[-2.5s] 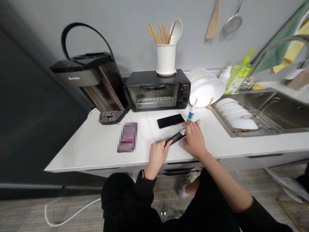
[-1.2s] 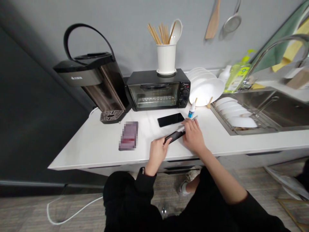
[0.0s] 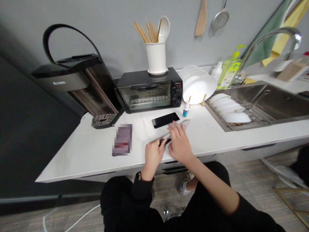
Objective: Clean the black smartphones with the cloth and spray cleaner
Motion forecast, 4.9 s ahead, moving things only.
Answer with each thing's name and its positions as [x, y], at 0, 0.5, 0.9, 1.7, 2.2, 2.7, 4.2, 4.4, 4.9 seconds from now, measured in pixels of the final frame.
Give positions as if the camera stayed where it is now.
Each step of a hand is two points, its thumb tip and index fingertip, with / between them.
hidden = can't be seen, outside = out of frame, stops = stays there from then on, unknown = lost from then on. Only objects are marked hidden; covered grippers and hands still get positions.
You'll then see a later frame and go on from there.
black smartphone: [168, 139] [172, 135] [174, 135] [170, 137] [171, 137] [176, 134] [171, 136] [168, 138] [172, 137]
light grey cleaning cloth: [177, 129] [173, 131] [172, 132] [181, 126] [182, 126] [170, 134] [181, 126] [183, 127] [174, 131]
right hand: [172, 144]/[166, 130] [170, 146]/[163, 132] [171, 146]/[163, 133] [178, 140]/[172, 125] [180, 140]/[173, 125] [172, 149]/[162, 134] [182, 136]/[178, 124] [175, 142]/[170, 128] [176, 142]/[167, 132]

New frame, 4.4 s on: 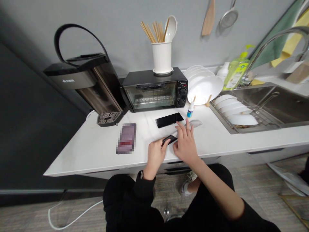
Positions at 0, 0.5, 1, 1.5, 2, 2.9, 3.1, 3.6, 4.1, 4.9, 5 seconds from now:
black smartphone: [172, 139] [176, 137] [178, 135] [174, 136] [172, 139] [175, 137] [172, 138] [175, 137] [173, 138] [171, 138] [178, 132]
light grey cleaning cloth: [187, 128] [177, 132] [173, 135] [186, 126] [186, 126] [180, 130] [180, 131] [186, 127] [183, 130] [182, 126] [171, 134]
left hand: [169, 140]/[170, 140] [168, 142]/[169, 144] [167, 142]/[168, 146] [167, 141]/[168, 144] [166, 141]/[168, 143] [166, 142]/[169, 144] [166, 142]/[168, 145] [169, 140]/[169, 144] [168, 141]/[169, 144] [167, 140]/[166, 147] [164, 142]/[165, 147]
right hand: [178, 143]/[174, 128] [180, 142]/[170, 132] [177, 142]/[169, 133] [182, 138]/[174, 129] [180, 139]/[173, 130] [176, 145]/[169, 133] [177, 142]/[168, 133] [183, 137]/[175, 130] [180, 141]/[172, 132] [177, 138]/[171, 129] [168, 144]/[161, 135]

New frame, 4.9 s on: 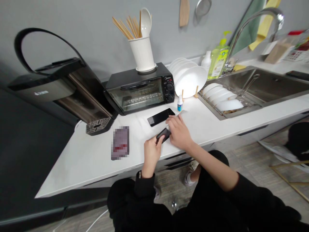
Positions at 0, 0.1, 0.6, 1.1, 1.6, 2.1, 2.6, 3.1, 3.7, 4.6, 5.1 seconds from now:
black smartphone: [165, 134] [172, 126] [158, 130] [165, 127] [168, 130] [168, 130] [167, 129] [165, 130] [162, 131] [165, 131] [166, 132]
light grey cleaning cloth: [174, 121] [164, 130] [169, 129] [183, 108] [165, 118] [170, 113] hidden hidden hidden hidden [158, 125]
left hand: [162, 136]/[162, 143] [159, 139]/[161, 144] [153, 127]/[154, 126] [166, 127]/[166, 126] [168, 131]/[169, 136] [167, 131]/[167, 139] [167, 130]/[168, 137] [168, 132]/[166, 137] [167, 132]/[168, 133] unknown
right hand: [170, 133]/[164, 125] [163, 140]/[154, 133] [174, 128]/[165, 124] [187, 108]/[179, 112] [161, 117]/[163, 120] [154, 126]/[157, 128] [158, 116]/[161, 123] [153, 129]/[156, 128] [151, 131]/[153, 126] [150, 128]/[155, 129] [156, 114]/[160, 120]

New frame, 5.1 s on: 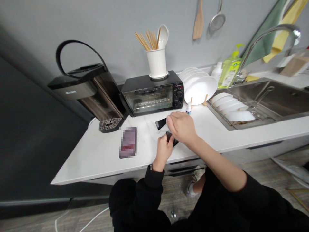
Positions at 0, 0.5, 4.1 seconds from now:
light grey cleaning cloth: [167, 130] hidden [173, 131]
right hand: [166, 119]/[168, 125] [160, 123]/[165, 128] [169, 121]/[170, 128]

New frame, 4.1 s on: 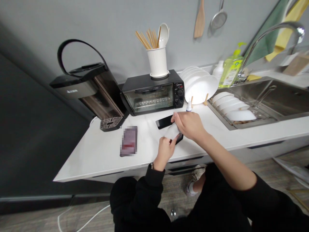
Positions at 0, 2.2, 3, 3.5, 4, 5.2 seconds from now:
light grey cleaning cloth: [173, 131] [164, 140] [174, 133] [168, 139] [167, 141] [175, 134]
left hand: [175, 137]/[177, 138] [175, 138]/[175, 143] [175, 138]/[174, 145] [174, 138]/[174, 145] [174, 139]/[175, 144] [175, 136]/[178, 137]
right hand: [168, 120]/[170, 127] [158, 127]/[167, 130] [167, 121]/[172, 128] [164, 125]/[169, 130] [155, 127]/[162, 130] [151, 135]/[145, 133]

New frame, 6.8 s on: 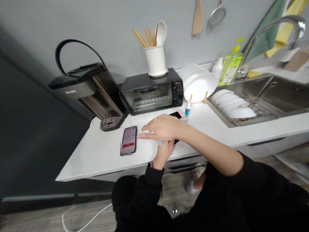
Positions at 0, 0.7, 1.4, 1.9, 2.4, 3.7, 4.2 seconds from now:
light grey cleaning cloth: [168, 135] [169, 136] [172, 136] [173, 129] [179, 129] [190, 132] [180, 134]
right hand: [138, 137]/[147, 134] [144, 133]/[151, 130] [147, 134]/[153, 132] [153, 124]/[158, 126] [158, 120]/[161, 123] [186, 115]/[188, 126] [164, 129]/[169, 129]

